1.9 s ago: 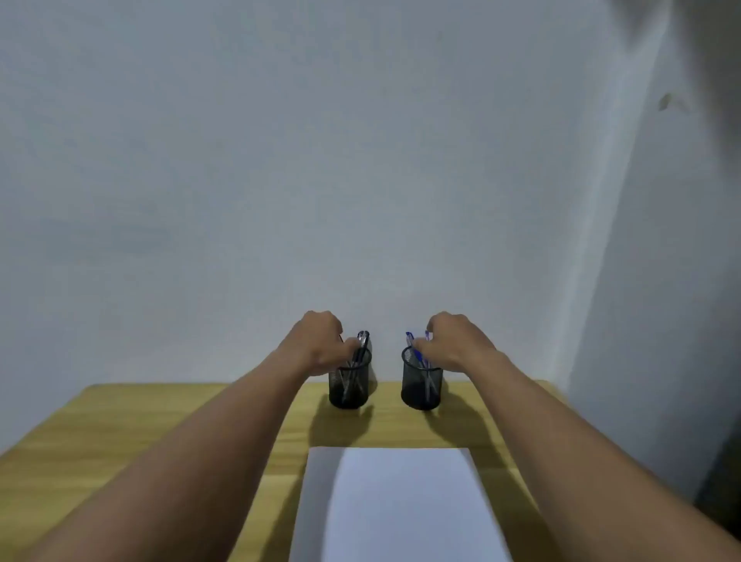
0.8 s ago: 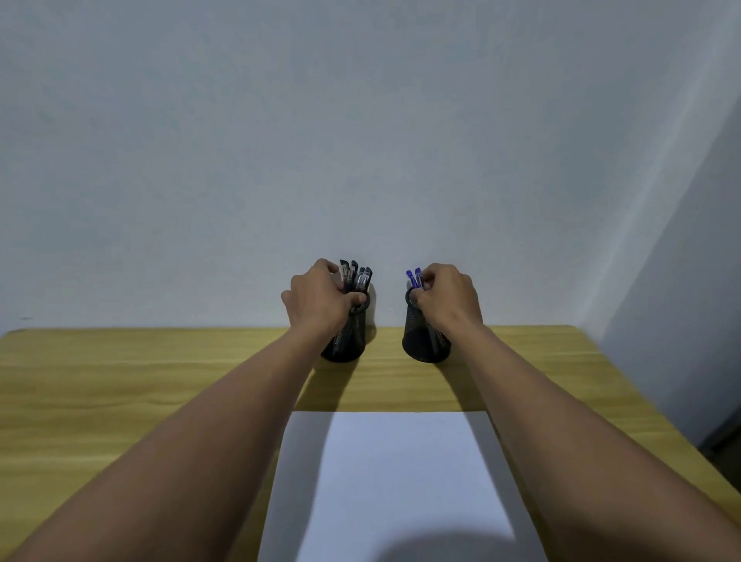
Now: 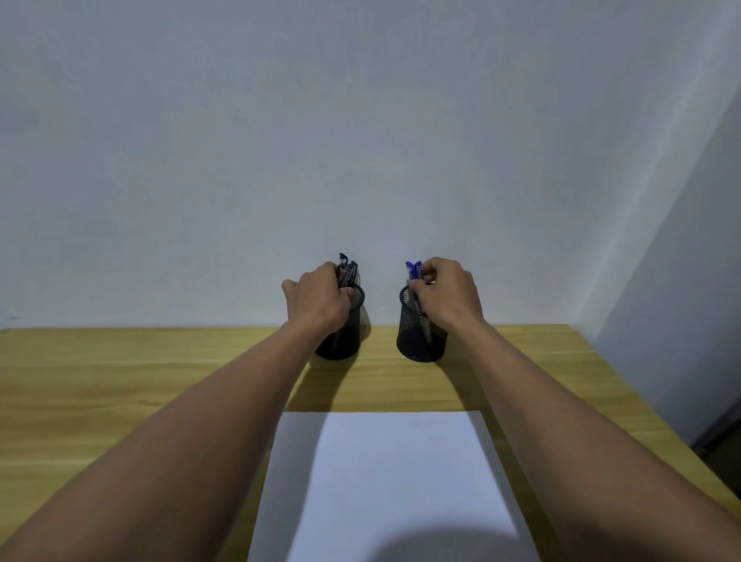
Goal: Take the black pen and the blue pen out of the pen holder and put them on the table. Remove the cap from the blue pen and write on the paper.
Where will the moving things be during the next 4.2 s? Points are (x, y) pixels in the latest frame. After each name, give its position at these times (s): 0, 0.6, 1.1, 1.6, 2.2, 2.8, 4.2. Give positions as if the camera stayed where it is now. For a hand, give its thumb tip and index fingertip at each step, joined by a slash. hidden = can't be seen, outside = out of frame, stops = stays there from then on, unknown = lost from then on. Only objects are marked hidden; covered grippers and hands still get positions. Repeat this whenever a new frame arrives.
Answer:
bunch of black pens: (345, 283) (338, 262) (360, 201) (331, 319) (342, 361) (345, 364) (327, 366)
blue pen: (420, 295) (420, 283) (445, 241) (446, 322) (430, 372) (436, 383) (448, 355)
blue pen: (417, 295) (418, 283) (450, 239) (454, 336) (434, 385) (460, 423) (460, 423)
blue pen cap: hidden hidden hidden hidden hidden (421, 388) (403, 372)
left hand: (344, 282)/(336, 282) (339, 265)/(338, 257) (363, 198)/(366, 188) (341, 323)/(343, 307) (344, 380)/(346, 370) (358, 376)/(344, 362) (377, 357)/(390, 348)
right hand: (416, 279)/(416, 275) (417, 270)/(416, 268) (440, 218)/(436, 213) (451, 323)/(434, 318) (435, 374)/(425, 366) (447, 367)/(432, 353) (450, 351)/(453, 355)

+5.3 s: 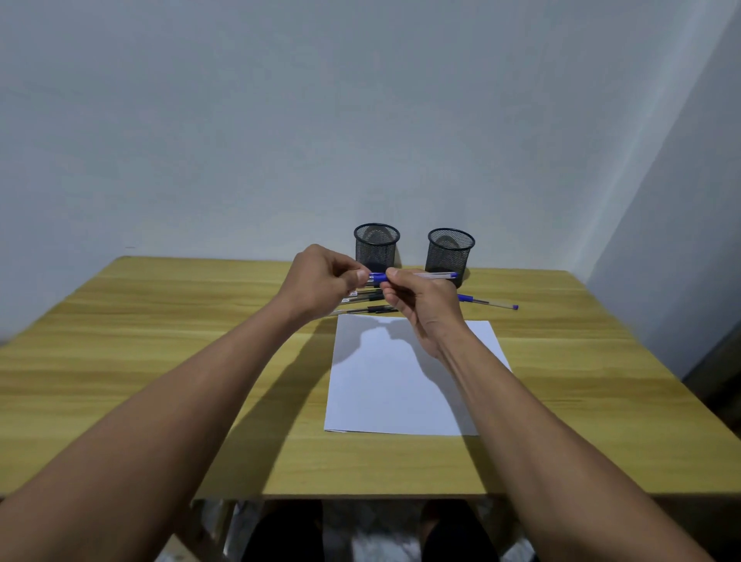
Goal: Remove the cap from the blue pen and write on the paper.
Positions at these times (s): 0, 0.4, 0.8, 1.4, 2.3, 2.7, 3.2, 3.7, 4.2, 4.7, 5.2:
blue pen: (411, 276) (409, 277) (414, 294) (403, 312) (387, 307) (384, 308) (382, 309) (385, 312) (387, 313) (389, 302) (395, 300)
blue pen cap: (372, 278) (366, 279) (331, 304) (323, 315) (310, 333) (310, 333) (310, 333) (310, 333) (310, 333) (310, 333) (319, 324)
left hand: (363, 274)/(366, 280) (350, 273)/(354, 279) (316, 307)/(329, 303) (330, 344)/(330, 330) (346, 375)/(341, 355) (347, 374)/(335, 342) (346, 375)/(335, 339) (346, 375)/(336, 340) (346, 375)/(335, 340) (345, 362)/(337, 362) (318, 324)/(320, 323)
right hand: (387, 274)/(387, 276) (391, 274)/(391, 276) (391, 291)/(388, 293) (387, 311)/(383, 314) (367, 310)/(362, 314) (364, 313)/(359, 315) (362, 310)/(360, 315) (364, 317)/(364, 319) (366, 318)/(367, 323) (372, 302)/(369, 308) (378, 297)/(375, 302)

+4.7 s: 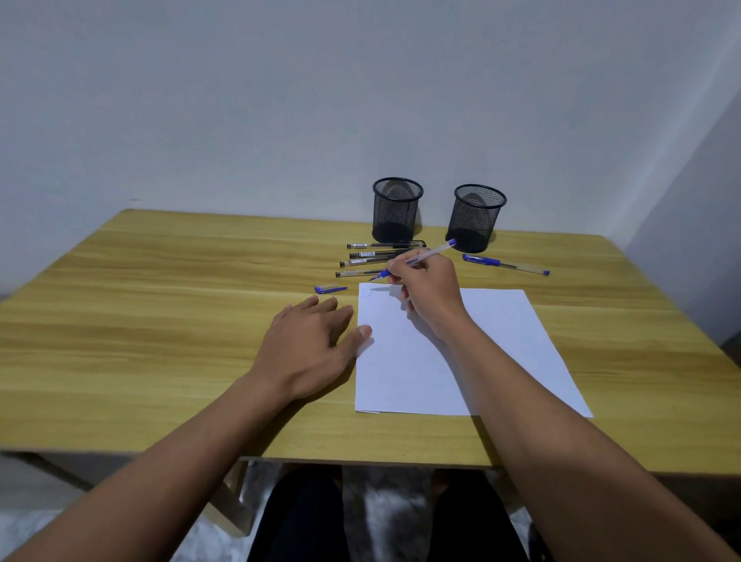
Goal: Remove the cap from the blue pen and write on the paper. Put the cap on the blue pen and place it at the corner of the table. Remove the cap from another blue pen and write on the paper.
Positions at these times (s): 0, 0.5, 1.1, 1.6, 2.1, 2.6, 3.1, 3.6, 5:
blue pen: (412, 262) (420, 259) (438, 241) (435, 224) (430, 223) (517, 233) (658, 278) (649, 288) (638, 284)
blue pen cap: (330, 290) (337, 283) (391, 247) (387, 225) (385, 216) (477, 219) (625, 254) (627, 264) (615, 264)
left hand: (365, 324)/(355, 324) (335, 284)/(337, 283) (383, 253)/(385, 246) (388, 229)/(390, 223) (385, 221)/(387, 213) (469, 223)/(454, 209) (632, 300)/(607, 285) (634, 300)/(605, 281) (471, 257)/(482, 254)
right hand: (394, 262)/(390, 268) (401, 256)/(397, 261) (414, 238)/(417, 241) (412, 218)/(410, 221) (436, 221)/(435, 218) (520, 231)/(513, 233) (657, 274)/(647, 278) (640, 277)/(638, 287) (519, 256)/(514, 258)

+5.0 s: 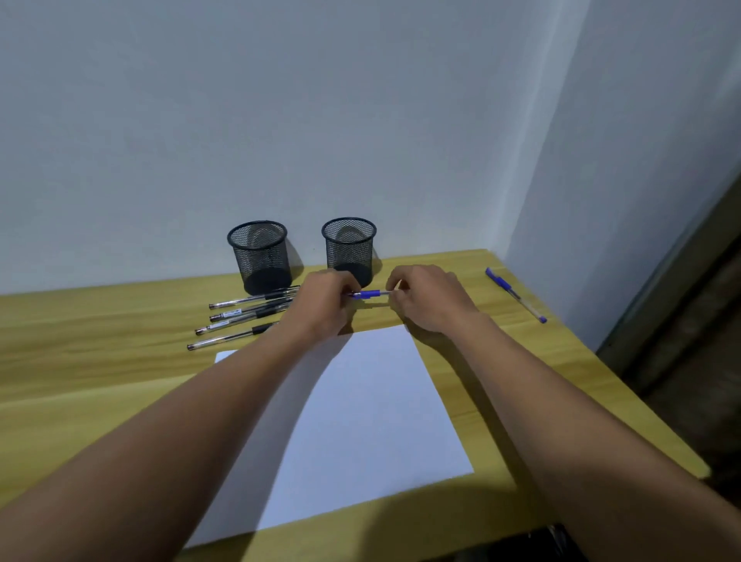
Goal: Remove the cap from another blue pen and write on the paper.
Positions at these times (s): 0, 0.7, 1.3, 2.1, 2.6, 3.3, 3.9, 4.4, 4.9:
blue pen: (384, 293) (303, 305) (228, 320) (196, 340) (229, 355) (215, 385) (211, 388) (219, 388) (229, 380)
blue pen cap: (360, 295) (271, 294) (212, 311) (194, 329) (180, 362) (183, 374) stops
left hand: (343, 299)/(356, 293) (270, 302)/(273, 284) (209, 316)/(217, 302) (189, 333)/(193, 328) (182, 362)/(181, 353) (199, 439)/(198, 408) (202, 443)/(192, 399) (200, 445)/(186, 399) (201, 443)/(185, 396)
right hand: (394, 289)/(390, 291) (295, 291)/(294, 290) (245, 300)/(246, 303) (223, 316)/(222, 319) (246, 332)/(246, 344) (231, 363)/(232, 369) (222, 369)/(231, 374) (232, 369)/(238, 375) (241, 360)/(247, 369)

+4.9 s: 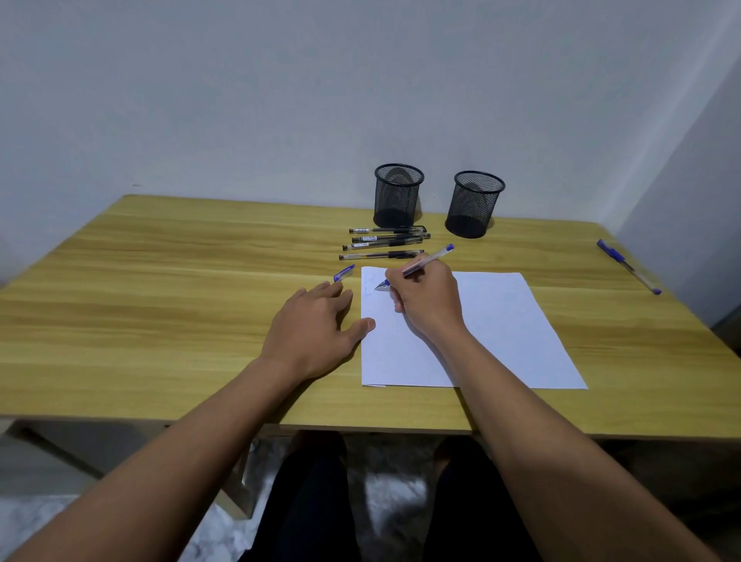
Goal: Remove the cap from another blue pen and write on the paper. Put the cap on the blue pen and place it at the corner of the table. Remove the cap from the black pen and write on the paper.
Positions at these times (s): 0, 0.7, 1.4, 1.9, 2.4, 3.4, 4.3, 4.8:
blue pen: (415, 268) (423, 245) (431, 235) (451, 224) (454, 224) (611, 265) stops
black pen: (381, 255) (381, 255) (381, 255) (381, 255) (381, 255) (381, 255) (407, 252) (378, 259)
blue pen cap: (344, 272) (344, 272) (368, 243) (403, 230) (412, 217) (591, 244) stops
left hand: (373, 317)/(351, 286) (351, 277)/(343, 285) (366, 245)/(370, 241) (398, 231)/(399, 225) (411, 216)/(416, 212) (594, 267)/(574, 250) (426, 241)/(423, 235) (343, 256)/(356, 255)
right hand: (391, 269)/(394, 277) (397, 246)/(397, 255) (408, 234)/(411, 233) (425, 223)/(426, 224) (465, 228)/(466, 225) (615, 260)/(614, 270) (466, 247)/(462, 240) (418, 254)/(405, 256)

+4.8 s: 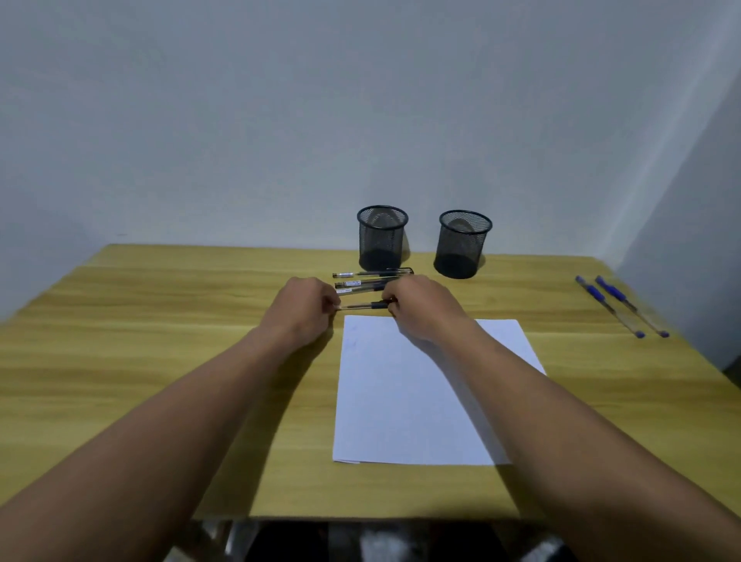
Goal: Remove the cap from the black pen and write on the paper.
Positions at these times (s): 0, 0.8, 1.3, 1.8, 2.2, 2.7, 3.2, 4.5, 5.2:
black pen: (364, 306) (421, 267) (406, 286) (400, 283) (417, 294) (404, 299) (393, 323) (398, 328) (405, 310)
black pen cap: (391, 302) (377, 287) (357, 289) (353, 285) (325, 291) (330, 309) (318, 313) stops
left hand: (324, 306)/(338, 304) (370, 289)/(375, 288) (347, 290)/(352, 283) (344, 285)/(347, 279) (319, 294)/(324, 288) (322, 305)/(323, 301) (340, 372)/(333, 348) (343, 373)/(335, 341) (324, 339)/(323, 334)
right hand: (404, 302)/(391, 303) (393, 282)/(393, 278) (366, 290)/(368, 288) (366, 282)/(366, 282) (387, 295)/(387, 299) (374, 299)/(374, 305) (363, 335)/(365, 341) (368, 334)/(375, 345) (382, 317)/(378, 326)

